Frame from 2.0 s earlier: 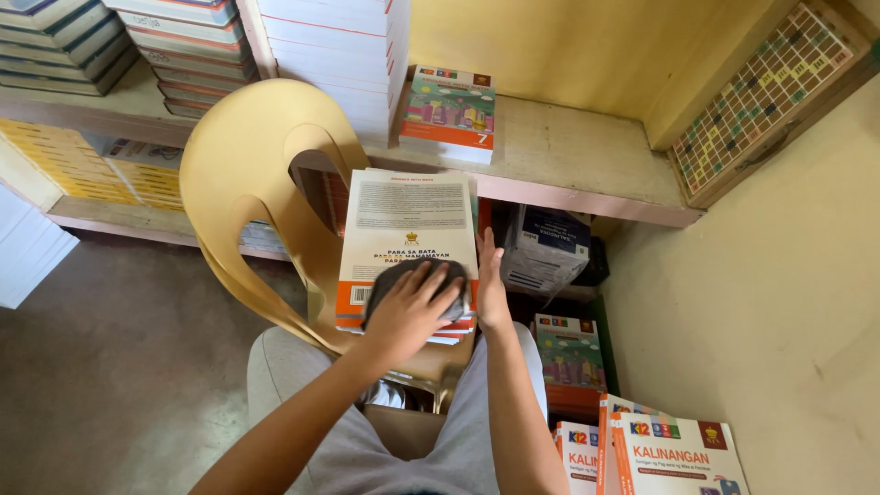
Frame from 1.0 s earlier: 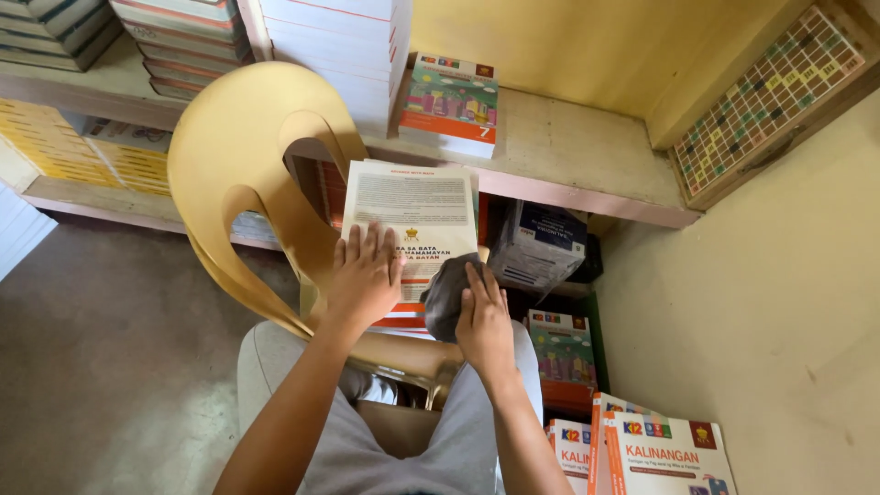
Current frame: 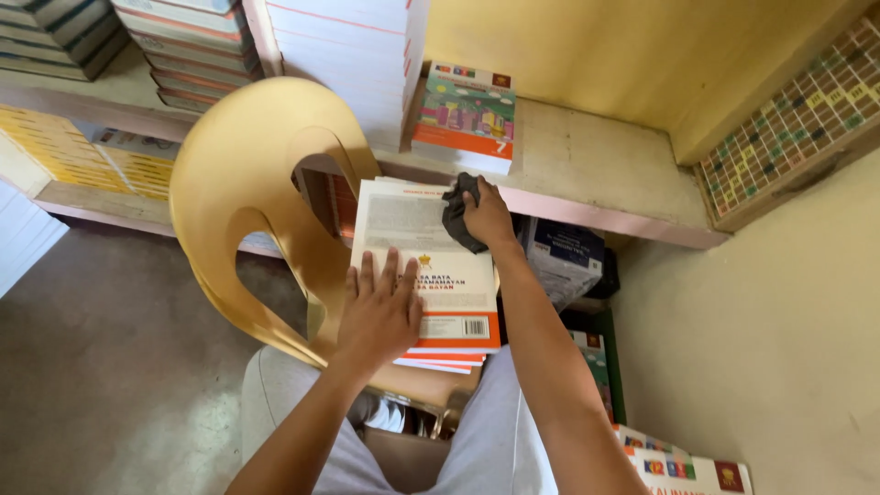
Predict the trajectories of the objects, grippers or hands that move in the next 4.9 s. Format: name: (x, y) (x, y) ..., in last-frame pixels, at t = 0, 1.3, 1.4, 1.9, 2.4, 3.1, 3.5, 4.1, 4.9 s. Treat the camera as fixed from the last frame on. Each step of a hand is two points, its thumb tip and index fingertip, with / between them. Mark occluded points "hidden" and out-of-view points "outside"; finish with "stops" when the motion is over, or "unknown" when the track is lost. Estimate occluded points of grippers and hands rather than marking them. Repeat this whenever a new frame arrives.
dark gray cloth: (466, 213) (463, 311) (468, 284) (460, 223) (442, 290) (405, 247) (397, 202) (385, 212) (379, 299)
left hand: (418, 302)/(411, 266) (419, 295)/(417, 263) (419, 296)/(416, 262) (418, 292)/(415, 258) (417, 292)/(416, 247) (433, 268)/(424, 236) (427, 209)/(421, 180) (396, 231)/(382, 194) (398, 334)/(381, 285)
right hand: (466, 193)/(480, 178) (462, 302)/(475, 267) (463, 275)/(476, 243) (455, 215)/(468, 189) (425, 281)/(429, 232) (467, 268)/(492, 233) (464, 273)/(497, 236) (458, 271)/(488, 249) (460, 270)/(489, 249)

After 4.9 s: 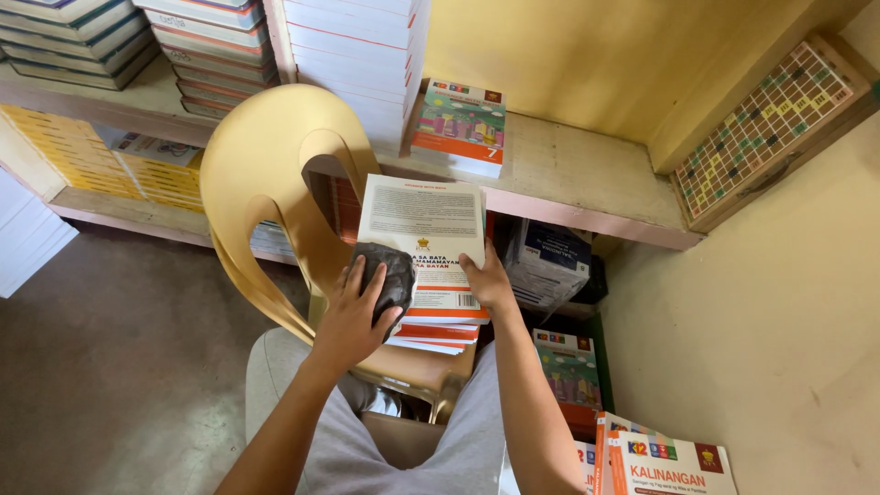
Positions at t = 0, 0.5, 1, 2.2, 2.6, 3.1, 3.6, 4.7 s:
dark gray cloth: (381, 281) (387, 282) (384, 275) (352, 230) (354, 249) (399, 233) (468, 209) (391, 272)
green and orange math textbook: (422, 246) (427, 245) (493, 259) (450, 248) (423, 249) stops
left hand: (398, 312)/(383, 268) (405, 319)/(387, 268) (403, 299)/(394, 264) (344, 235)/(346, 221) (350, 241)/(351, 225) (427, 256)/(424, 227) (495, 221)/(497, 204) (400, 299)/(408, 267)
right hand: (455, 256)/(481, 240) (463, 257)/(481, 241) (535, 260)/(549, 255) (391, 215)/(407, 225) (393, 276)/(391, 239) (464, 276)/(469, 266) (470, 273)/(469, 266) (475, 281)/(478, 269)

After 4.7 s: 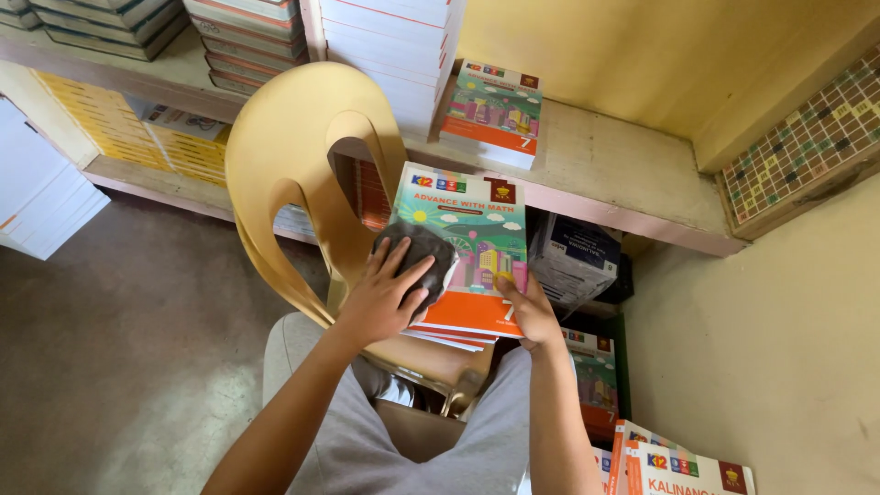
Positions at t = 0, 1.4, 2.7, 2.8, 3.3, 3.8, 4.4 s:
dark gray cloth: (415, 265) (426, 241) stops
green and orange math textbook: (458, 247) (514, 223) (498, 152) (497, 150) (492, 132) (494, 122) (496, 112)
left hand: (423, 294)/(433, 261) (425, 223)/(435, 214) (457, 152)/(453, 141) (458, 146)/(453, 138) (465, 178)/(465, 136) (455, 163)/(460, 135) (448, 156)/(464, 127)
right hand: (501, 280)/(505, 267) (569, 257)/(578, 231) (539, 169)/(541, 163) (535, 162)/(538, 158) (520, 151)/(543, 138) (500, 173)/(521, 130) (510, 171)/(525, 133)

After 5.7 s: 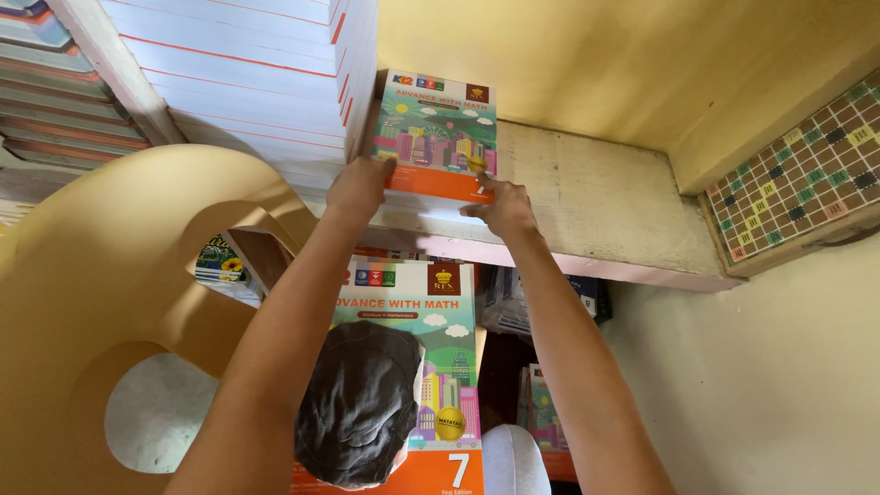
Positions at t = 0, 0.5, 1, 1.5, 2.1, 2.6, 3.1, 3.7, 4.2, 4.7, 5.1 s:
dark gray cloth: (357, 403) (357, 403) (357, 403) (382, 402) (372, 446) (361, 333) (406, 288) (390, 292) (361, 339) (369, 419) (436, 431)
left hand: (377, 198)/(391, 165) (376, 201)/(390, 169) (376, 208)/(390, 176) (415, 433)/(402, 372) outside/(412, 441) (399, 358)/(378, 306) (446, 308)/(430, 265) (428, 317)/(419, 273) (400, 373)/(390, 321) (413, 474)/(407, 410) (482, 491)/(487, 427)
right hand: (466, 214)/(478, 177) (464, 215)/(479, 179) (494, 232)/(519, 189) (425, 406)/(436, 355) (463, 383)/(466, 344) (467, 398)/(479, 348) (468, 405)/(518, 348) (464, 394)/(513, 340) (487, 399)/(514, 357) (556, 415)/(517, 348) (570, 414)/(522, 340)

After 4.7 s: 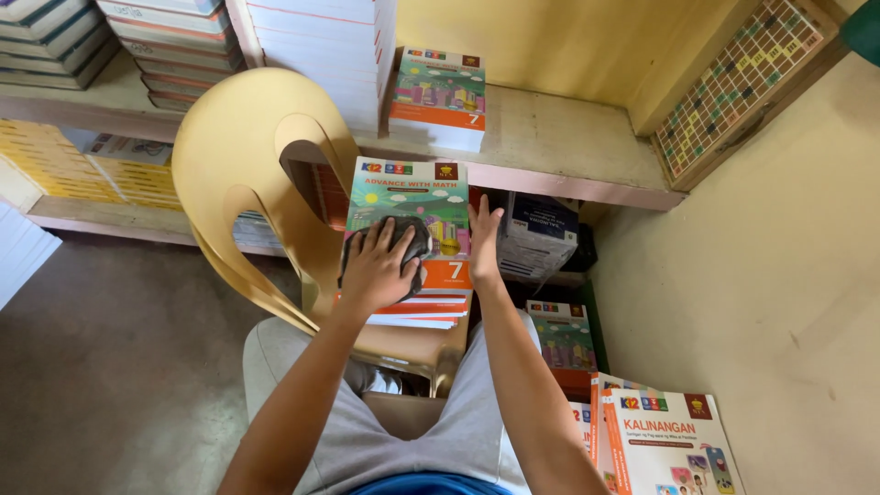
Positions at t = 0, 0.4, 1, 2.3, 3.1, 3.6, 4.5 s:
dark gray cloth: (388, 256) (434, 262) (451, 213) (362, 255) (367, 187) (439, 185) (440, 249)
left hand: (417, 262)/(413, 229) (461, 269)/(465, 239) (475, 213)/(471, 188) (375, 256)/(362, 219) (393, 180)/(374, 160) (474, 183)/(461, 160) (428, 216)/(439, 190)
right hand: (503, 208)/(485, 192) (518, 225)/(491, 197) (503, 219)/(511, 198) (461, 233)/(467, 216) (449, 238)/(464, 216) (448, 234)/(464, 213) (430, 237)/(450, 214)

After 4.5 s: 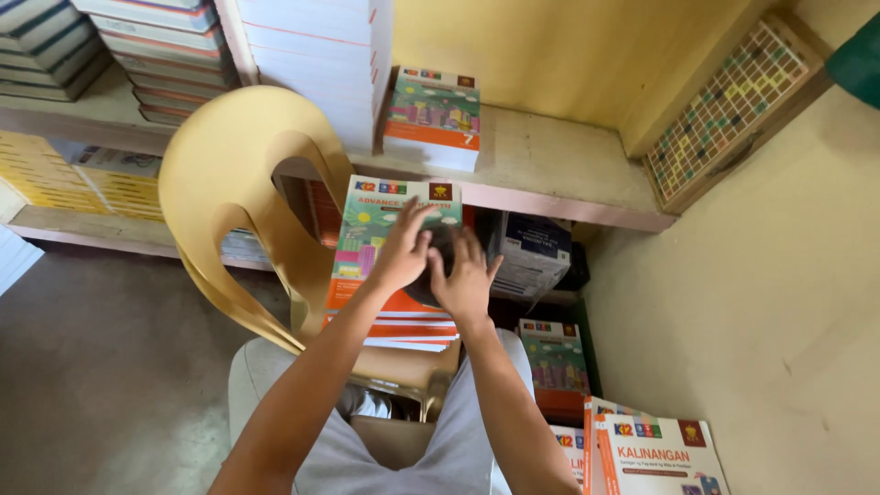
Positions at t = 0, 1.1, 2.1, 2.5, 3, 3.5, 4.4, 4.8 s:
dark gray cloth: (440, 264) (439, 243) (437, 204) (437, 204) (435, 273) (427, 296) (440, 300) (439, 301)
left hand: (428, 232)/(441, 206) (392, 252)/(384, 226) (393, 253)/(387, 225) (393, 254)/(385, 224) (386, 251)/(381, 231) (381, 240)/(379, 228) (383, 249)/(350, 218) (349, 225)/(332, 192)
right hand: (430, 254)/(451, 230) (432, 242)/(449, 220) (430, 197)/(451, 182) (432, 199)/(449, 182) (429, 272)/(452, 248) (399, 309)/(419, 277) (423, 319)/(427, 284) (425, 306)/(421, 284)

